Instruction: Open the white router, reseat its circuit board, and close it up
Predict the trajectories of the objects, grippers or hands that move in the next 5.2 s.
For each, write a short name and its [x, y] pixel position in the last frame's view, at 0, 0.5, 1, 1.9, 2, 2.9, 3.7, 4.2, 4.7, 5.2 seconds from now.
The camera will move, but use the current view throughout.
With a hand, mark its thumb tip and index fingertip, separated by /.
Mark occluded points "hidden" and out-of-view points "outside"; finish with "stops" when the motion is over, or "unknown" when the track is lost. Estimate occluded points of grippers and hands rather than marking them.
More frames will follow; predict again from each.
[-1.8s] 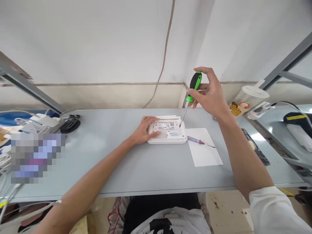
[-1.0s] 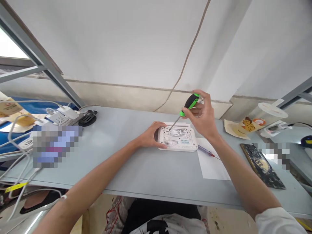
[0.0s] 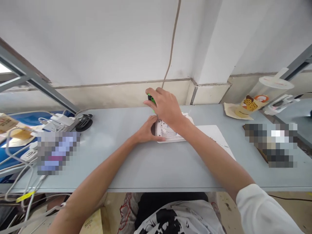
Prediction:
green and black screwdriver: [154, 104] [156, 110] [156, 108] [155, 107] [155, 109] [156, 110] [157, 108] [156, 109] [154, 106] [155, 106]
left hand: [165, 140]/[166, 118] [166, 141]/[165, 120] [165, 131]/[165, 119] [162, 119]/[160, 118] [161, 116]/[162, 117] [160, 117]/[159, 118] [161, 116]/[159, 117] [162, 117]/[157, 119] [145, 108]/[153, 118] [148, 111]/[154, 120]
right hand: [146, 101]/[146, 98] [148, 99]/[145, 95] [152, 97]/[142, 90] [156, 95]/[149, 93] [157, 95]/[150, 93] [157, 95]/[152, 96] [156, 96]/[150, 96] [153, 101]/[147, 94] [154, 105]/[144, 98] [151, 103]/[145, 96]

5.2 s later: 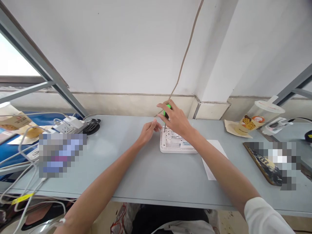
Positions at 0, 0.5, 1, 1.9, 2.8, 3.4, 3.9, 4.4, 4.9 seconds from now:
white router: [178, 142] [178, 142] [179, 136] [178, 137] [172, 137] stops
green and black screwdriver: [167, 116] [175, 112] [197, 130] [222, 149] stops
small purple and red screwdriver: [206, 149] [206, 149] [206, 149] [206, 149] [212, 126] [209, 127] [208, 126] [206, 128] [208, 129]
left hand: [158, 120]/[161, 129] [167, 131]/[166, 131] [196, 149]/[195, 151] [176, 147]/[180, 132] [170, 146]/[172, 128] stops
right hand: [162, 113]/[157, 107] [175, 101]/[171, 94] unknown

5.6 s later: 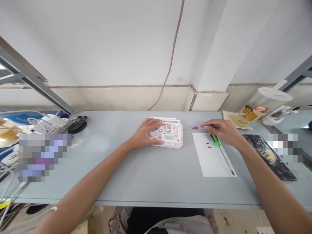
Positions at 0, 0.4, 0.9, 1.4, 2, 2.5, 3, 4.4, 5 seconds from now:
white router: [165, 133] [166, 132] [165, 132] [165, 132] [168, 131] [166, 130] [165, 129] [166, 126] [168, 126]
small purple and red screwdriver: [200, 127] [201, 128] [200, 133] [200, 132] [201, 132] [201, 131] [201, 132] [198, 135] [192, 138]
left hand: [163, 144]/[165, 125] [163, 143]/[166, 124] [163, 142]/[165, 124] [163, 142]/[165, 124] [167, 141]/[166, 124] [164, 143]/[163, 121] [163, 143]/[163, 121] [166, 137]/[163, 120] [165, 143]/[164, 122]
right hand: [204, 126]/[204, 130] [204, 123]/[209, 131] [201, 125]/[213, 137] [202, 125]/[213, 137] [202, 130]/[203, 135] [201, 130]/[197, 130] [201, 130]/[198, 134] [195, 135]/[192, 136] [189, 139]/[189, 138]

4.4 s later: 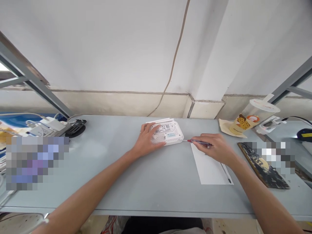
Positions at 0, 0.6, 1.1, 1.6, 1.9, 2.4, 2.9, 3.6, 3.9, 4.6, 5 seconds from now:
small purple and red screwdriver: [196, 142] [190, 145] [206, 140] [190, 149] [186, 149] [186, 151] [186, 149] [197, 139] [193, 140] [191, 142] [195, 143]
right hand: [194, 142]/[190, 143] [188, 146]/[188, 144] [201, 138]/[200, 141] [186, 149]/[182, 148] [183, 150]/[180, 149] [184, 151]/[181, 150] [182, 149]/[180, 148] [194, 139]/[194, 139] [191, 140]/[190, 140] [187, 142]/[186, 143] [191, 141]/[191, 143]

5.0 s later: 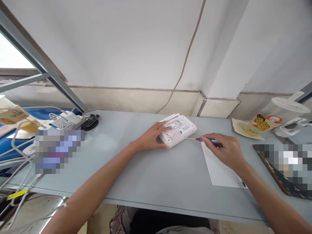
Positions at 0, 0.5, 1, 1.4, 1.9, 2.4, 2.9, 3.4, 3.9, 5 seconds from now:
small purple and red screwdriver: [207, 140] [193, 147] [193, 148] [192, 147] [195, 143] [195, 144] [195, 144] [205, 141] [199, 146] [195, 148]
left hand: [169, 150]/[173, 127] [170, 150]/[173, 127] [171, 150]/[174, 127] [170, 150]/[173, 127] [171, 149]/[172, 127] [173, 147]/[172, 126] [174, 147]/[171, 126] [169, 144]/[170, 127] [170, 142]/[174, 134] [166, 140]/[170, 133]
right hand: [203, 139]/[202, 141] [192, 146]/[189, 146] [192, 148]/[188, 146] [194, 149]/[185, 146] [198, 147]/[188, 144] [195, 147]/[189, 144] [198, 146]/[191, 143] [204, 140]/[204, 141] [198, 144]/[197, 147] [193, 150]/[195, 150]

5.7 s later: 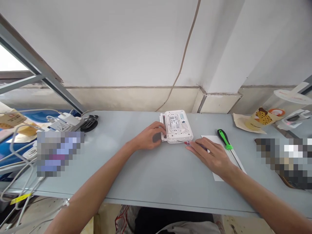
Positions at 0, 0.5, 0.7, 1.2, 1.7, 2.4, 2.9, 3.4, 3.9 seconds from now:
white router: [176, 126] [177, 127] [177, 127] [176, 127] [174, 127] [172, 132] [173, 132] [174, 132] [178, 131]
small purple and red screwdriver: [193, 144] [192, 146] [191, 147] [193, 149] [200, 145] [202, 149] [202, 149] [202, 150] [211, 145]
left hand: [158, 140]/[166, 138] [165, 143]/[166, 141] [167, 143]/[166, 141] [170, 146]/[169, 143] [174, 148]/[171, 142] [177, 148]/[169, 145] [172, 145]/[169, 144] [162, 138]/[164, 117] [169, 143]/[166, 120]
right hand: [190, 147]/[191, 146] [189, 147]/[187, 145] [187, 148]/[186, 145] [197, 151]/[189, 149] [196, 142]/[198, 144] [198, 144]/[201, 149] [199, 146]/[200, 151] [198, 147]/[200, 149] [204, 140]/[207, 147]

